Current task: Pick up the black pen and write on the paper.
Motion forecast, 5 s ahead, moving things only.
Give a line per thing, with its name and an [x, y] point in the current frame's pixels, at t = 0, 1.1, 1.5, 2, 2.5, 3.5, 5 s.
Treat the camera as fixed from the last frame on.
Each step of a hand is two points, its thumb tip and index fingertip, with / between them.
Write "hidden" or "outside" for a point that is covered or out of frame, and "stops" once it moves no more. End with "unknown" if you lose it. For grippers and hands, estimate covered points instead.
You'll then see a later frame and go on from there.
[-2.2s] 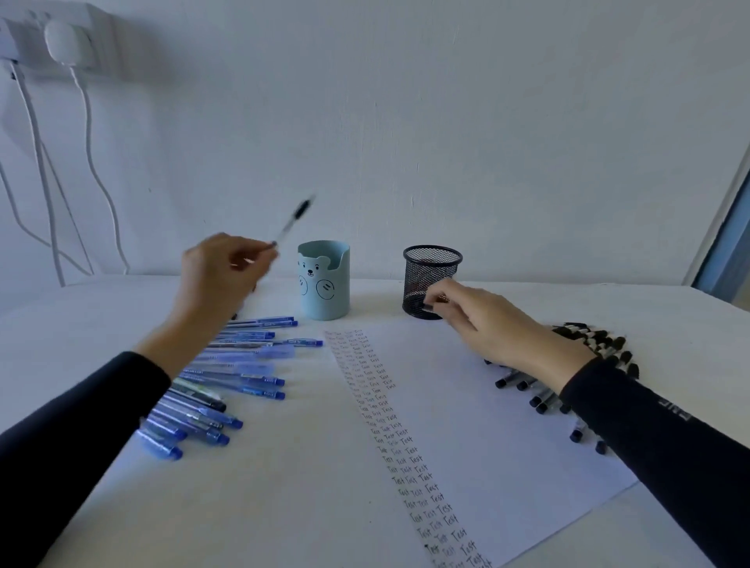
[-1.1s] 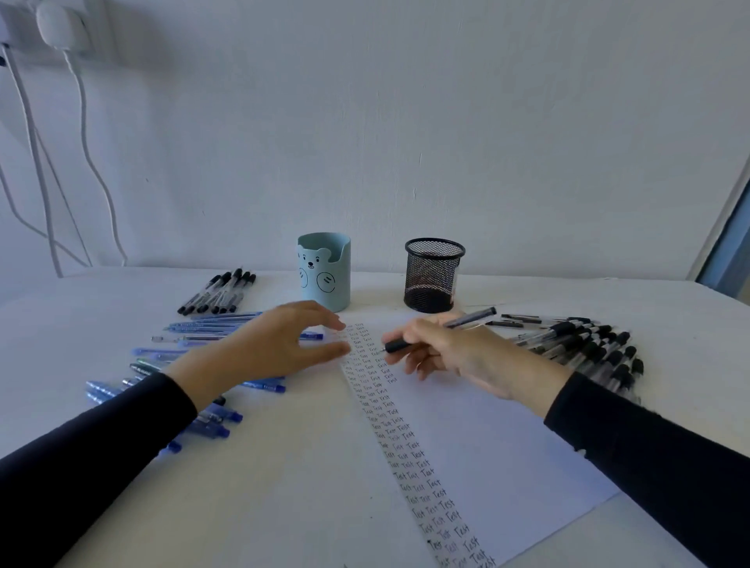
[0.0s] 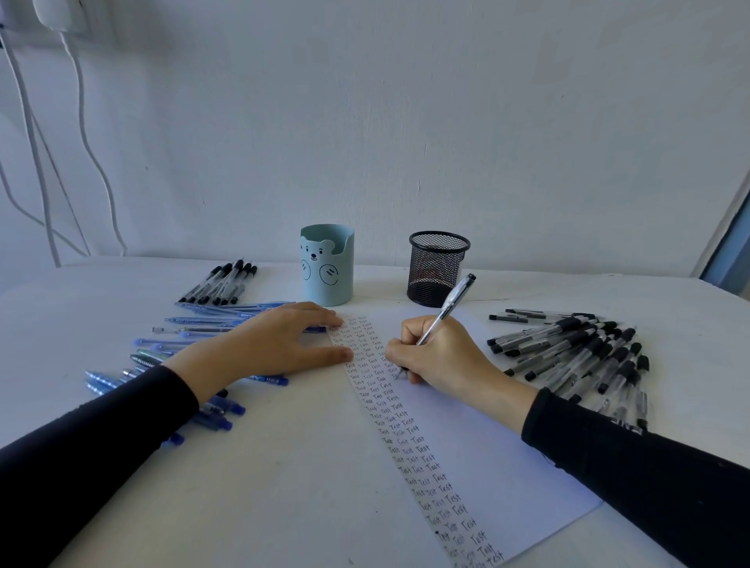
black pen with clear barrel: [436, 323] [440, 322] [453, 305] [412, 322] [401, 354] [249, 236] [243, 285]
black pen with clear barrel: [533, 321] [533, 321] [533, 321] [533, 321] [533, 321] [461, 307] [450, 331]
left hand: [352, 354]/[346, 322] [352, 352]/[345, 322] [352, 352]/[345, 322] [351, 351]/[344, 322] [338, 329]/[348, 320] [230, 233]/[229, 232] [353, 361]/[350, 323]
right hand: [387, 346]/[413, 358] [397, 347]/[420, 360] [397, 314]/[412, 340] [396, 328]/[385, 311] [408, 339]/[385, 324] [436, 304]/[421, 291] [377, 343]/[402, 362]

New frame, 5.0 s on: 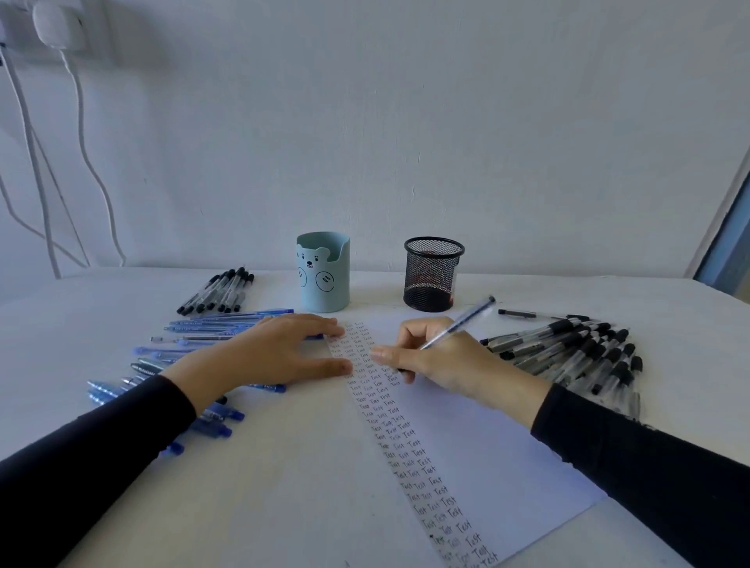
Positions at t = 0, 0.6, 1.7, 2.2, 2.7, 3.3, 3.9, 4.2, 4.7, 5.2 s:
black pen with clear barrel: [443, 335] [428, 333] [433, 330] [445, 324] [425, 309] [411, 358] [390, 279] [265, 242] [249, 295] [247, 296]
black pen with clear barrel: hidden hidden hidden hidden hidden hidden [497, 284] [454, 310] [444, 314] [457, 301]
left hand: [349, 366]/[347, 329] [351, 366]/[347, 329] [348, 367]/[346, 330] [350, 366]/[346, 330] [351, 365]/[346, 329] [355, 348]/[357, 327] [353, 299]/[356, 285] [255, 263]/[251, 262] [250, 295]/[239, 306] [304, 301]/[296, 309]
right hand: [372, 348]/[397, 367] [384, 353]/[407, 370] [390, 352]/[409, 370] [396, 330]/[412, 361] [410, 310]/[394, 302] [483, 301]/[469, 297] [468, 269]/[465, 264] [426, 304]/[411, 301] [389, 317]/[390, 308] [437, 258]/[397, 281]

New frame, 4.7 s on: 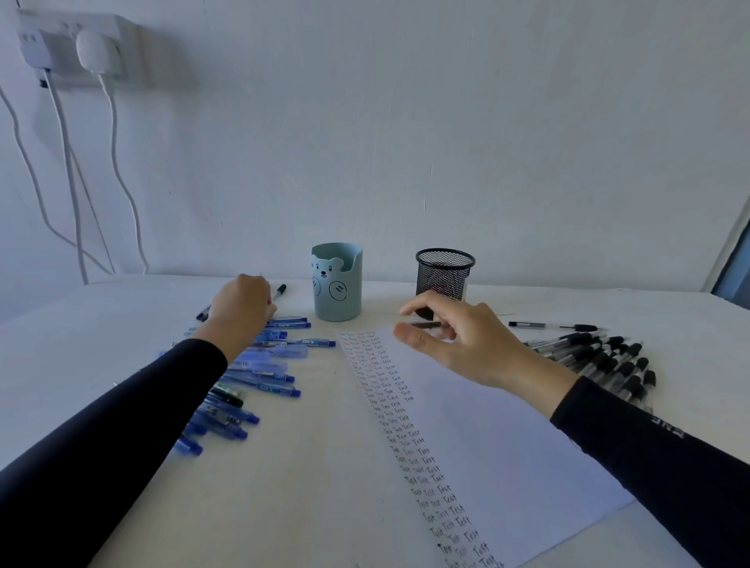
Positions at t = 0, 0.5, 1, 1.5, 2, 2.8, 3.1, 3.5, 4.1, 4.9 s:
black pen with clear barrel: [455, 324] [467, 312] [452, 346] [446, 347] [445, 347] [448, 345] [449, 344] [441, 336] [415, 370] [395, 287]
black pen with clear barrel: [555, 326] [555, 326] [555, 326] [555, 326] [555, 326] [555, 326] [555, 326] [555, 326] [555, 326] [541, 312]
left hand: [265, 303]/[255, 314] [318, 310]/[310, 317] [355, 365]/[348, 339] [355, 364]/[349, 339] [357, 364]/[349, 340] [356, 366]/[349, 340] [356, 364]/[349, 339] [356, 365]/[349, 339] [355, 367]/[350, 340] [360, 312]/[368, 299]
right hand: [400, 327]/[402, 317] [447, 270]/[409, 291] [387, 352]/[412, 378] [399, 363]/[427, 379] [400, 365]/[427, 381] [406, 363]/[432, 380] [406, 364]/[434, 378] [413, 308]/[414, 321] [408, 346]/[391, 337] [519, 299]/[512, 301]

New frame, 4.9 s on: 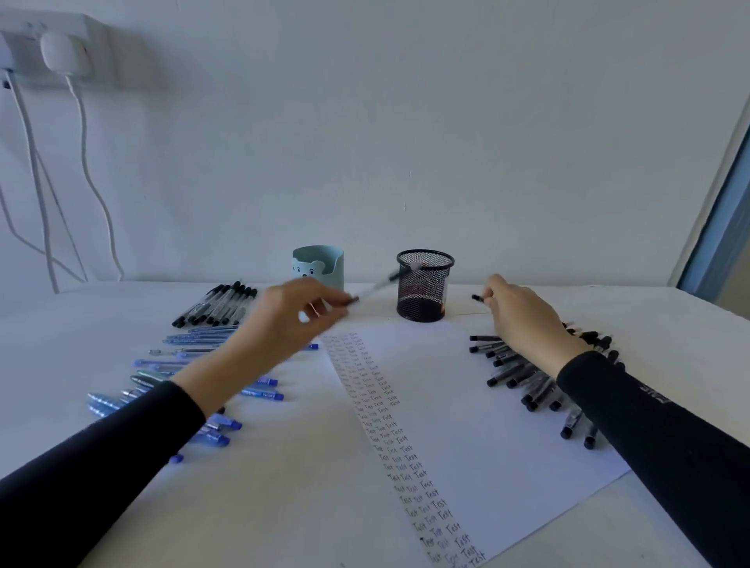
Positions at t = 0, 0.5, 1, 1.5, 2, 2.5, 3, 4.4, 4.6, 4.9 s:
black pen with clear barrel: [375, 288] [235, 299] [238, 303] [243, 309] stops
black pen with clear barrel: [516, 309] [451, 319] [434, 309] [442, 352] [429, 351] [432, 350] [433, 349] [414, 337] [415, 337] [404, 355]
left hand: [341, 314]/[348, 301] [225, 309]/[220, 320] [285, 306]/[277, 299] [343, 368]/[340, 348] stops
right hand: [496, 298]/[490, 299] [394, 318]/[421, 306] [433, 268]/[394, 307] [382, 361]/[420, 379] [386, 370]/[416, 384] [390, 370]/[423, 380] [393, 369]/[424, 378] [396, 337]/[384, 328] [396, 338]/[387, 333] [386, 361]/[383, 356]

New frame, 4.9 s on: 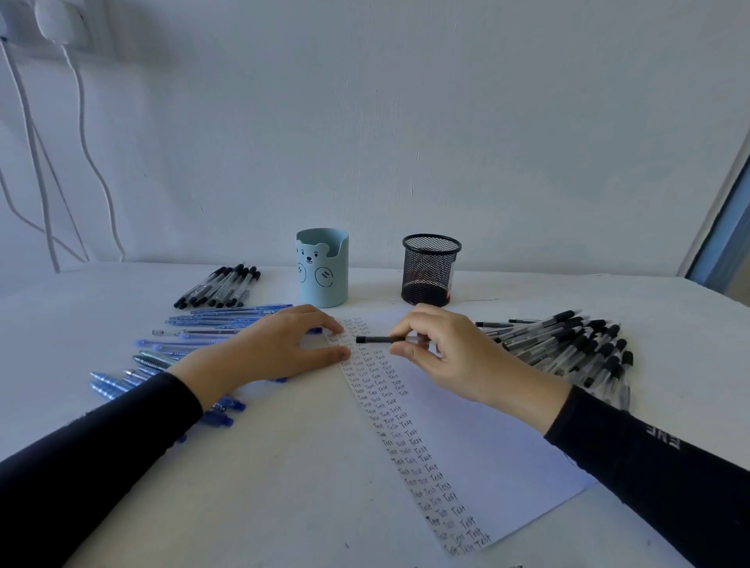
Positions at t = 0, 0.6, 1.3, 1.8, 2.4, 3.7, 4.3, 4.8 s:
black pen with clear barrel: [410, 340] [410, 361] [275, 234] [257, 288] stops
black pen with clear barrel: hidden [520, 326] [470, 296] [474, 300] [460, 327] [437, 335] stops
left hand: [349, 352]/[345, 333] [364, 337]/[365, 328] [266, 255]/[258, 253] [248, 289]/[241, 301] [341, 329]/[334, 321] [350, 355]/[344, 332] stops
right hand: [391, 345]/[389, 341] [483, 316]/[478, 320] [431, 277]/[422, 283] [441, 262]/[410, 269] [404, 325]/[401, 331] [387, 363]/[418, 383] [391, 364]/[420, 383] [395, 362]/[419, 381]

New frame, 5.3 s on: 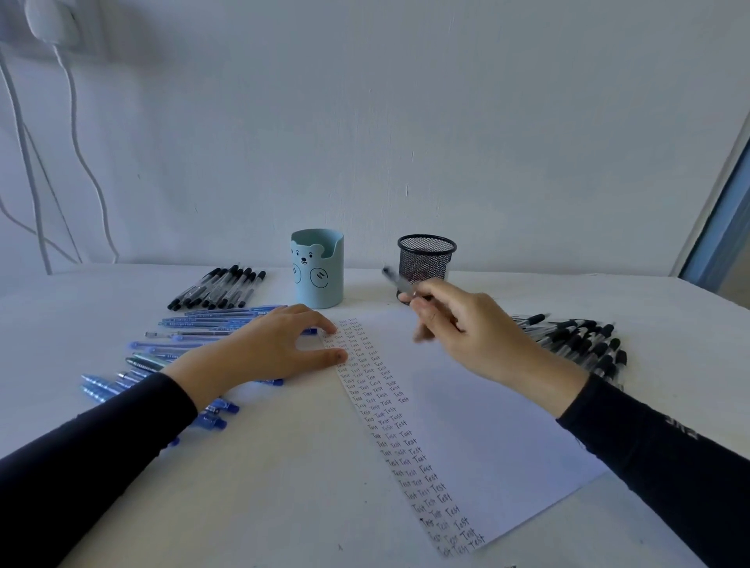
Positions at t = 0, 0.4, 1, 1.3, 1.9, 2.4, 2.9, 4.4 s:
black pen with clear barrel: [429, 303] [400, 359] [399, 365] [346, 262] [246, 287] [262, 290] stops
black pen with clear barrel: hidden hidden [491, 331] [477, 289] [447, 320] [449, 334] [440, 342] [442, 341]
left hand: [345, 355]/[340, 334] [344, 355]/[338, 334] [376, 380]/[387, 358] [323, 283]/[333, 270] [237, 284]/[237, 299] [340, 327]/[328, 319] [344, 353]/[342, 329] [343, 355]/[342, 329]
right hand: [413, 302]/[403, 301] [386, 361]/[369, 343] [465, 331]/[456, 331] [468, 276]/[464, 267] [406, 332]/[413, 317] [411, 334]/[390, 348] [388, 367]/[421, 385] [395, 370]/[428, 384]

